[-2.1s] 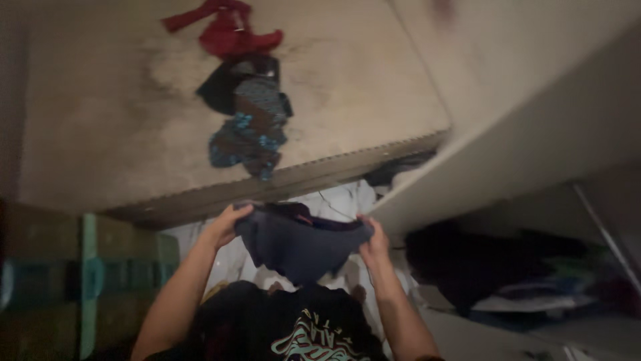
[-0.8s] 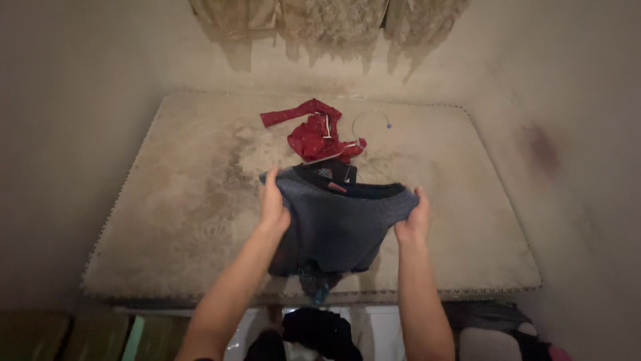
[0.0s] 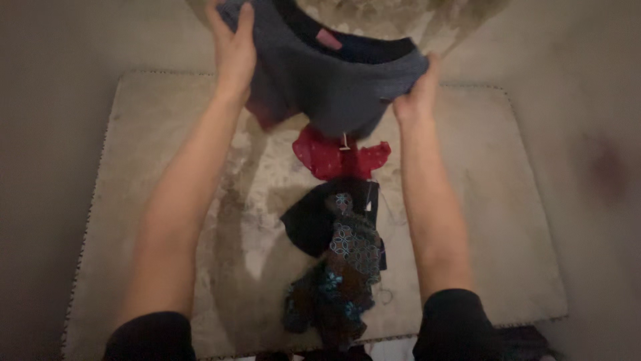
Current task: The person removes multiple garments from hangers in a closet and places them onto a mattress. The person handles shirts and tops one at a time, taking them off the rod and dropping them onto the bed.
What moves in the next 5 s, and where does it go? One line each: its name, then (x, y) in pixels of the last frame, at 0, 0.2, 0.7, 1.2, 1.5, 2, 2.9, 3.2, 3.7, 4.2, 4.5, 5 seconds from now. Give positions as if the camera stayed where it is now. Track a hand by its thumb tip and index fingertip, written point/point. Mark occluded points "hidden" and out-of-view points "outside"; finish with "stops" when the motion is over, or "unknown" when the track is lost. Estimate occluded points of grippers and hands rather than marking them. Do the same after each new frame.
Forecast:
gray-blue sweater with dark trim: (320, 80) (310, 97) (280, 170) (329, 194) stops
left hand: (245, 11)/outside (243, 81)/(224, 79) (251, 235)/(259, 239) (303, 240)/(312, 238) (348, 261)/(360, 257) outside outside outside outside outside outside outside
right hand: (428, 57)/(406, 50) (390, 84)/(378, 80) (319, 167)/(328, 157) (390, 240)/(369, 233) (451, 294)/(427, 272) outside outside outside outside outside outside outside

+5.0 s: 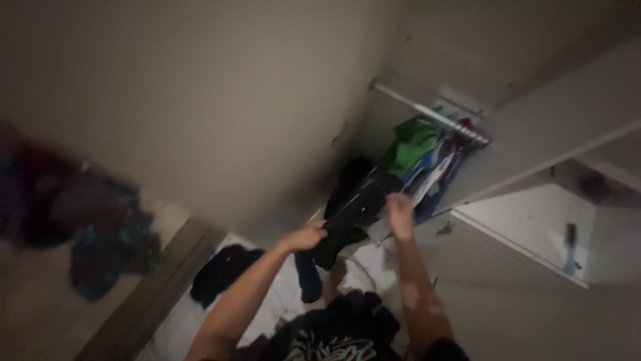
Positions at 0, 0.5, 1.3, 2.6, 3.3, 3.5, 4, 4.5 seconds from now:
black shirt: (351, 216) (240, 286) (122, 213) outside (22, 120) (34, 126) stops
left hand: (324, 233)/(334, 226) (151, 335)/(165, 326) outside outside outside outside (49, 189)/(76, 180) (129, 210)/(153, 199)
right hand: (392, 196)/(389, 195) (276, 245)/(269, 248) (147, 163)/(132, 163) outside (7, 114)/(36, 112) (47, 148)/(59, 160) (105, 154)/(98, 162) (205, 223)/(202, 209)

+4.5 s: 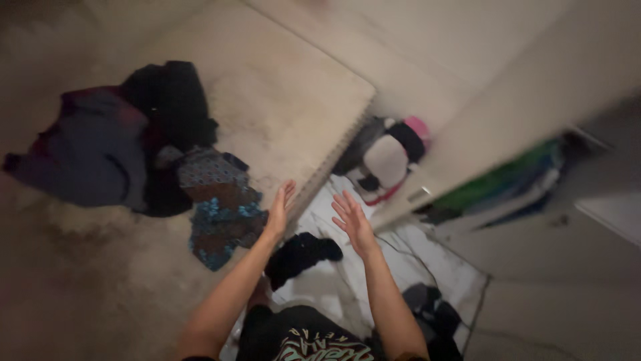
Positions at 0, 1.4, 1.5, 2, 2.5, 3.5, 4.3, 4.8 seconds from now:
green shirt: (491, 183) (491, 183) (491, 183) (491, 183) (500, 150) (511, 212) (393, 233) (302, 248)
left hand: (279, 190)/(290, 182) (495, 189)/(496, 192) (500, 176)/(501, 179) (520, 140)/(517, 146) (527, 133)/(522, 138) (514, 153)/(494, 145) (363, 222)/(367, 224) (238, 295)/(247, 280)
right hand: (359, 204)/(345, 191) (542, 223)/(534, 216) (547, 207)/(541, 202) (541, 153)/(543, 148) (527, 150)/(526, 144) (587, 235)/(582, 233) (462, 235)/(445, 232) (354, 220)/(344, 213)

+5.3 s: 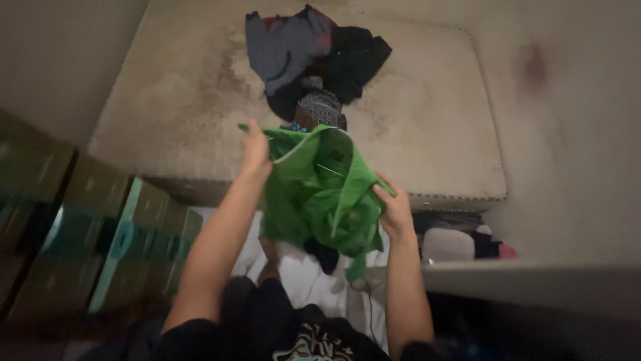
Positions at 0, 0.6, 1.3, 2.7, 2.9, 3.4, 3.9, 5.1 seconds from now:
green shirt: (320, 191) (409, 144) (335, 152) (357, 174) stops
left hand: (249, 122)/(266, 124) (373, 38)/(378, 63) (307, 141)/(310, 141) (396, 327)/(407, 316) outside outside outside outside
right hand: (376, 189)/(375, 175) (460, 155)/(458, 157) (334, 161)/(344, 161) outside/(424, 345) outside outside outside outside

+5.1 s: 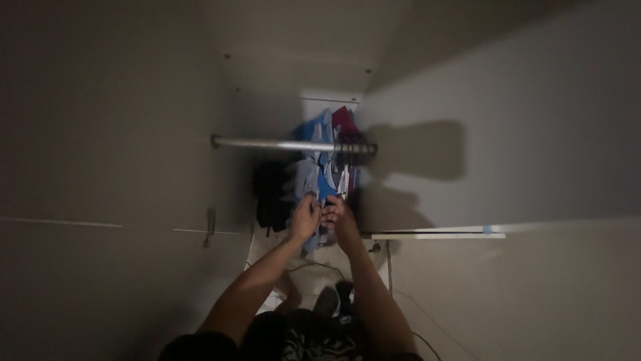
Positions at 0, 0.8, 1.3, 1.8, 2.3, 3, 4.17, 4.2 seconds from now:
blue and gray collared shirt: (319, 175) (289, 201) (257, 308) outside outside outside hidden hidden
left hand: (317, 204)/(314, 198) (274, 241)/(273, 244) outside outside outside outside outside outside
right hand: (336, 203)/(328, 198) (331, 196)/(326, 190) (256, 255)/(259, 257) outside outside outside outside outside

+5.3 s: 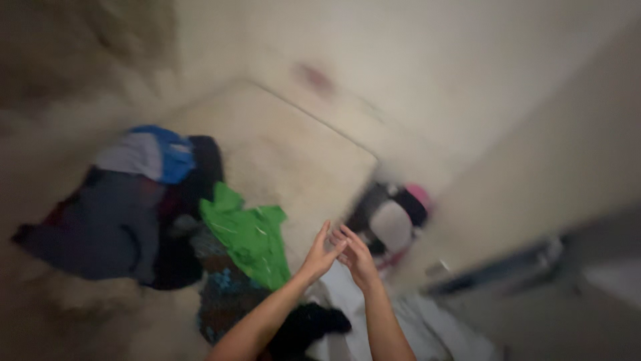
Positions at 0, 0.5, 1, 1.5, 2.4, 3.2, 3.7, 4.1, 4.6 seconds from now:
light blue striped shirt: (496, 273) (496, 273) (496, 273) (496, 273) (568, 195) (558, 204) (582, 273) (530, 288) (395, 323)
left hand: (344, 240)/(328, 218) (494, 350)/(481, 312) (532, 350)/(531, 334) (536, 270)/(534, 264) (534, 211)/(524, 210) (521, 221)/(513, 219) (509, 224)/(486, 207) (453, 269)/(452, 277) (314, 324)/(318, 320)
right hand: (348, 238)/(342, 226) outside/(514, 341) outside (586, 305)/(579, 295) (542, 216)/(539, 214) (535, 224)/(535, 220) (605, 301)/(598, 297) (588, 303)/(570, 292) (438, 304)/(434, 305)

